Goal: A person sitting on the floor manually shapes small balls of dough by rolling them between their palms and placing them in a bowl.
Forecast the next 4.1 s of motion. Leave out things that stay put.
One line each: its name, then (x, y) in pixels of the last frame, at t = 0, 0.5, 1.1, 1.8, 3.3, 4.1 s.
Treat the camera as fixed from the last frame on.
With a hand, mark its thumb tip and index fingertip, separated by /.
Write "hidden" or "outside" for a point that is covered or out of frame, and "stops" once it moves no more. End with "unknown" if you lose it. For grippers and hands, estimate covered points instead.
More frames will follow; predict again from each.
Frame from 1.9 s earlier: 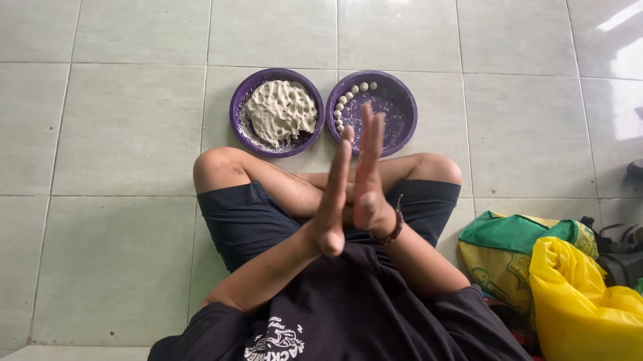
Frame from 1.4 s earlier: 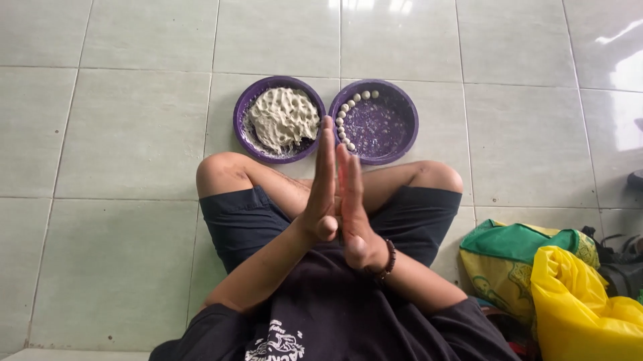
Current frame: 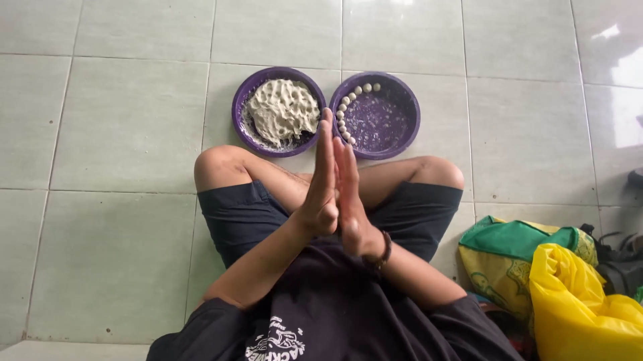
small white dough ball: hidden (353, 185) (349, 186) (343, 188) (375, 81) (375, 81)
left hand: (332, 219)/(332, 125) (345, 226)/(346, 130) (329, 209)/(332, 120) (343, 216)/(341, 132) (222, 67)/(232, 66) (277, 132)/(276, 134)

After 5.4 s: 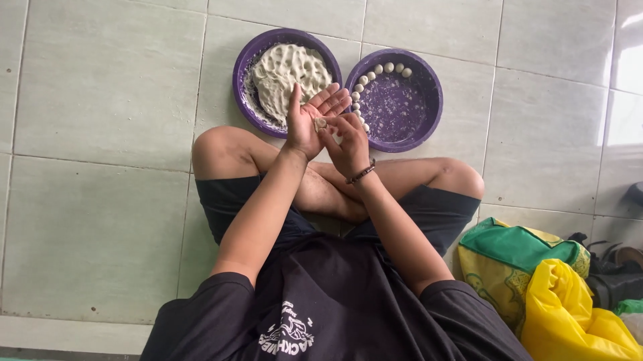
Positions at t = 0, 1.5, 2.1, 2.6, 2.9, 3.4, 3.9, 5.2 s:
small white dough ball: (320, 123) (294, 117) hidden hidden hidden (375, 186) (386, 188) hidden
left hand: (295, 81)/(337, 86) (263, 79)/(295, 79) (291, 94)/(329, 92) (311, 129)/(351, 109) (322, 150)/(361, 119) (335, 185)/(373, 127) (362, 215)/(394, 133) (360, 248)/(383, 134)
right hand: (320, 129)/(322, 126) (310, 108)/(308, 110) (301, 125)/(312, 92) (345, 180)/(351, 115) (362, 217)/(373, 126) (378, 220)/(400, 126) (391, 190)/(423, 102) (388, 199)/(398, 108)

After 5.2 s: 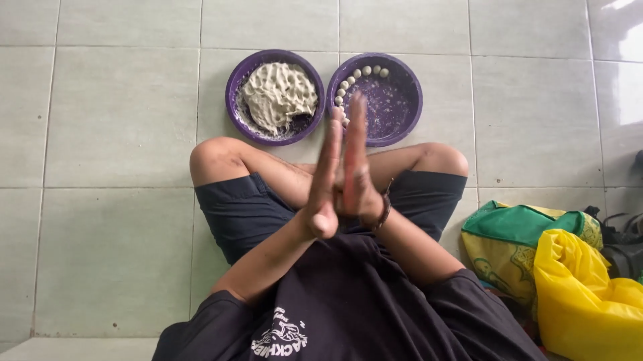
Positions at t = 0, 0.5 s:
left hand: (325, 230)/(335, 121) (335, 220)/(340, 121)
right hand: (348, 182)/(352, 101) (353, 193)/(365, 116)

